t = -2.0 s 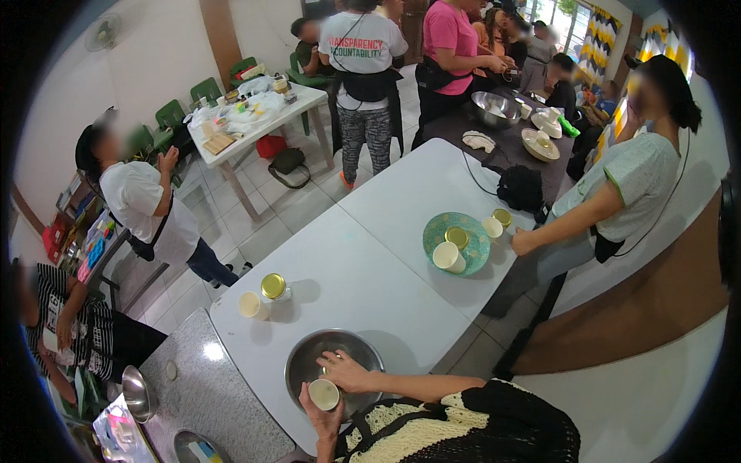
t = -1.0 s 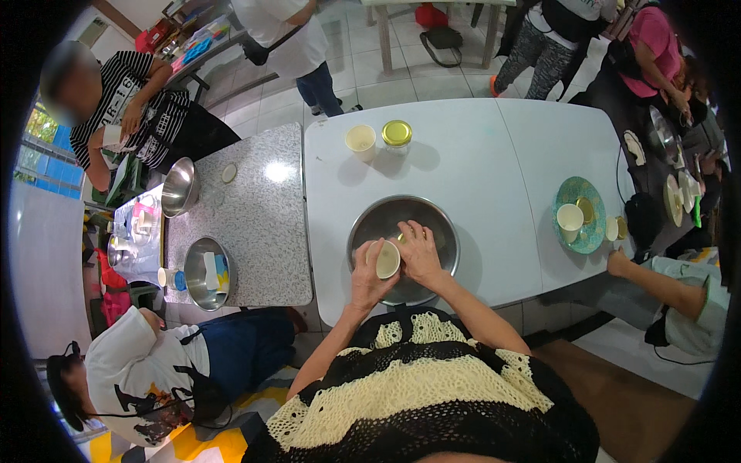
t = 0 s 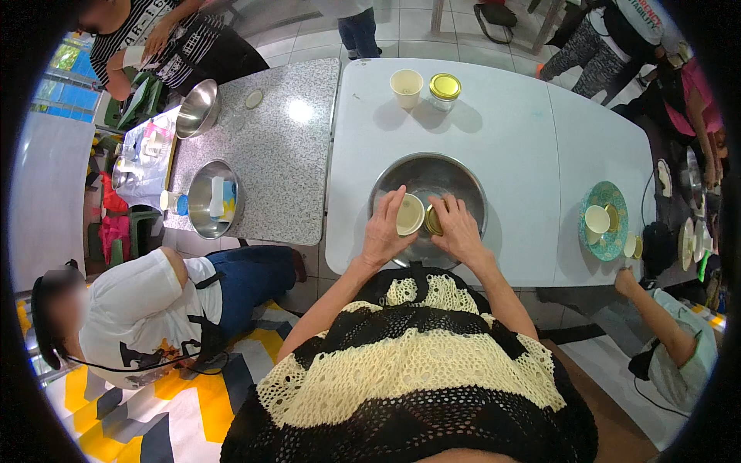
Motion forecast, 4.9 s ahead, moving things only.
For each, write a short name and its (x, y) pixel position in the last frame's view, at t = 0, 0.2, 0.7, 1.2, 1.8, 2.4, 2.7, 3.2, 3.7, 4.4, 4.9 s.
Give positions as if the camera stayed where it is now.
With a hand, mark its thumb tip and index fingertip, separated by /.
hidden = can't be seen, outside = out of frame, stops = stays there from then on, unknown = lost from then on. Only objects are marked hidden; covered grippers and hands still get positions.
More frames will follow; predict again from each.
white paper cup: (409, 214) (412, 215) (409, 213) (402, 233) (398, 238) (397, 236) (403, 242) (407, 247) (404, 241) (401, 214) (401, 211)
glass jar with gold lid: (434, 220) (436, 218) (431, 212) (427, 213) (420, 215) (424, 216) (422, 213) (419, 211) (417, 211) (435, 203) (432, 212)
left hand: (413, 232)/(403, 187) (415, 234)/(410, 190) (415, 226)/(407, 187) (397, 201)/(399, 187) (408, 211)/(402, 212) (402, 198)/(408, 208) (407, 199)/(412, 205) (419, 253)/(409, 201) (415, 230)/(406, 207) (398, 200)/(405, 202) (394, 195)/(400, 197)
right hand: (437, 238)/(432, 200) (439, 238)/(434, 200) (428, 235)/(426, 194) (422, 232)/(430, 188) (416, 235)/(419, 193) (420, 236)/(424, 195) (419, 233)/(420, 194) (414, 231)/(415, 193) (415, 231)/(414, 192) (424, 219)/(438, 183) (424, 228)/(435, 191)

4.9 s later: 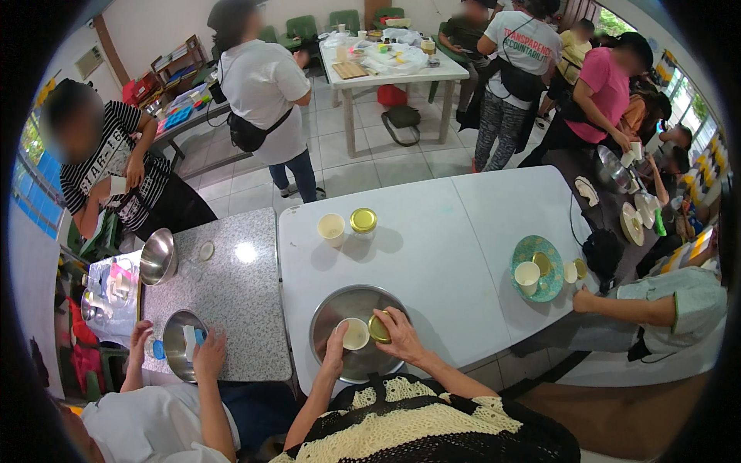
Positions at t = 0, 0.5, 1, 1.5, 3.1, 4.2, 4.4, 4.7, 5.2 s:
white paper cup: (354, 335) (347, 330) (343, 328) (342, 325) (367, 317) (348, 309) (350, 299) (353, 306) (358, 328)
glass jar with gold lid: (380, 329) (373, 337) (367, 336) (367, 338) (428, 308) stops
left hand: (344, 323)/(351, 323) (334, 320)/(341, 319) (330, 317)/(337, 317) (326, 317)/(337, 317) (351, 309)/(358, 311) (327, 301)/(343, 302) (330, 290)/(346, 291) (336, 297)/(347, 299) (348, 319)/(357, 325)
right hand: (377, 343)/(376, 311) (378, 354)/(366, 323) (372, 353)/(360, 325) (375, 353)/(361, 323) (424, 319)/(429, 288) (359, 363)/(350, 347) (371, 371)/(372, 371) (373, 337)/(377, 327) (357, 347)/(357, 311)

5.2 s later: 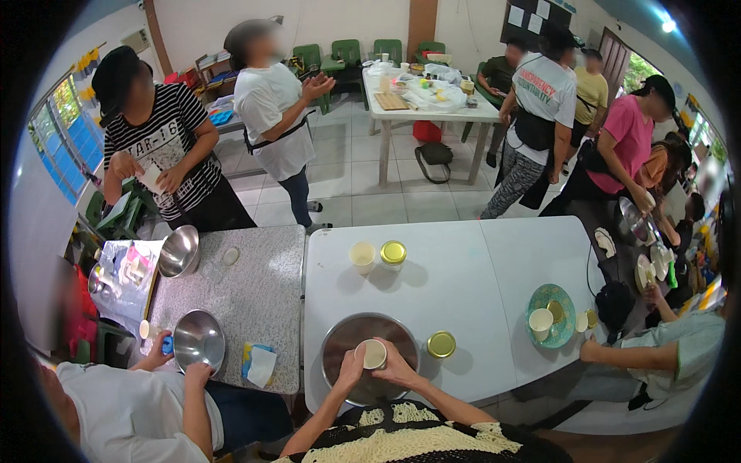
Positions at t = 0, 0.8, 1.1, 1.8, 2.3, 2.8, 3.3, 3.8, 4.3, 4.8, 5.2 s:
left hand: (363, 345)/(370, 351) (376, 369)/(374, 354) (369, 370)/(369, 360) (371, 365)/(366, 368) (370, 356)/(366, 342) (358, 347)/(357, 338) (381, 375)/(376, 361) (375, 372)/(371, 370) (380, 372)/(375, 370) (388, 362)/(380, 361) (376, 368)/(371, 367)

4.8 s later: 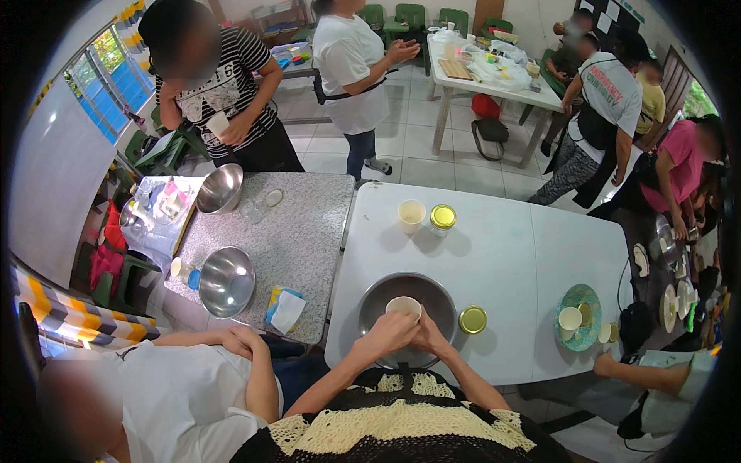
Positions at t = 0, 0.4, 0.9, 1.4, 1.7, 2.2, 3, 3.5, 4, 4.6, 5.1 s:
white paper cup: (404, 311) (392, 318) (393, 321) (393, 320) (409, 303) (415, 308) (407, 307) (395, 300) (400, 318) (396, 310) (401, 315)
left hand: (418, 329)/(409, 326) (402, 333)/(397, 331) (403, 335)/(399, 329) (403, 334)/(400, 326) (415, 324)/(415, 311) (376, 287)/(379, 276) (418, 326)/(406, 275) (401, 314)/(393, 278) (403, 333)/(403, 299) (406, 327)/(386, 290) (406, 329)/(393, 292)
right hand: (398, 336)/(408, 305) (394, 334)/(398, 306) (397, 336)/(399, 308) (396, 337)/(396, 307) (400, 325)/(409, 295) (397, 323)/(410, 295) (395, 327)/(409, 292) (419, 305)/(429, 280) (411, 302)/(417, 292) (414, 302)/(417, 296) (419, 303)/(420, 288)

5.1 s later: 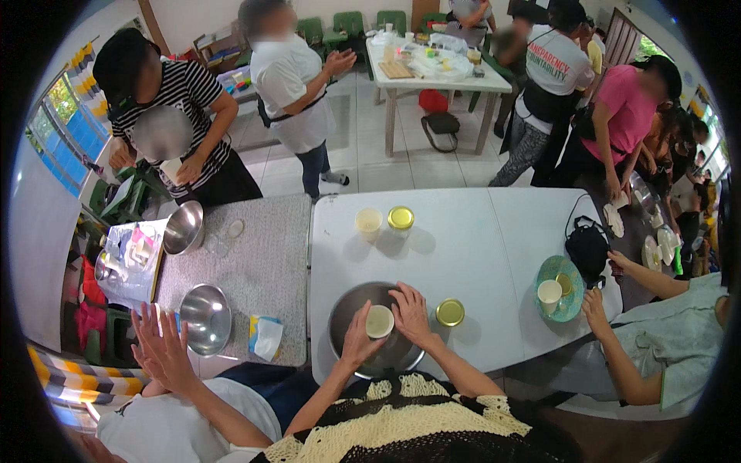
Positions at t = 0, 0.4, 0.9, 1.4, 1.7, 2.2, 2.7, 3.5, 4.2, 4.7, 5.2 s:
left hand: (386, 334)/(366, 301) (385, 338)/(371, 303) (382, 332)/(361, 301) (382, 337)/(360, 307) (382, 340)/(365, 308) (382, 341)/(366, 309) (384, 343)/(369, 311) (382, 341)/(366, 307) (368, 325)/(366, 310) (360, 320)/(373, 319) (345, 313)/(362, 310)
right hand: (394, 306)/(392, 292) (393, 314)/(390, 303) (393, 314)/(389, 304) (392, 313)/(389, 305) (391, 313)/(389, 305) (390, 313)/(387, 306) (391, 314)/(388, 305) (391, 314)/(388, 302) (388, 315)/(383, 311) (385, 313)/(377, 316) (398, 302)/(383, 306)

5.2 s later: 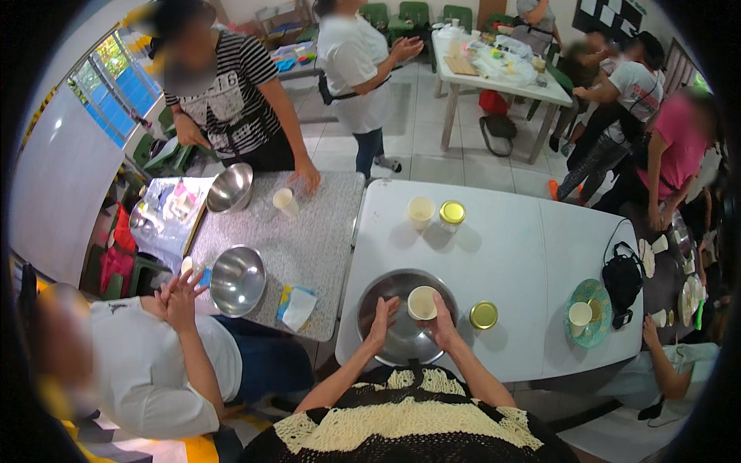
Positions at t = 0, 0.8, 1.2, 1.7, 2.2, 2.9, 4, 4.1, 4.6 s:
white paper cup: (423, 303) (420, 308) (418, 311) (414, 313) (412, 314) (405, 320) (384, 310) (386, 311) (399, 316)
left hand: (380, 297)/(397, 297) (378, 297)/(396, 301) (379, 298)/(396, 302) (379, 298)/(397, 302) (380, 298)/(398, 301) (391, 310)/(398, 307) (379, 302)/(389, 302) (380, 302)/(390, 302) (408, 330)/(397, 295)
right hand: (434, 295)/(419, 296) (436, 297)/(417, 299) (433, 299)/(415, 300) (422, 302)/(411, 302) (420, 303)/(411, 303) (411, 314)/(405, 308) (390, 334)/(400, 303) (389, 336)/(400, 302) (394, 334)/(408, 297)

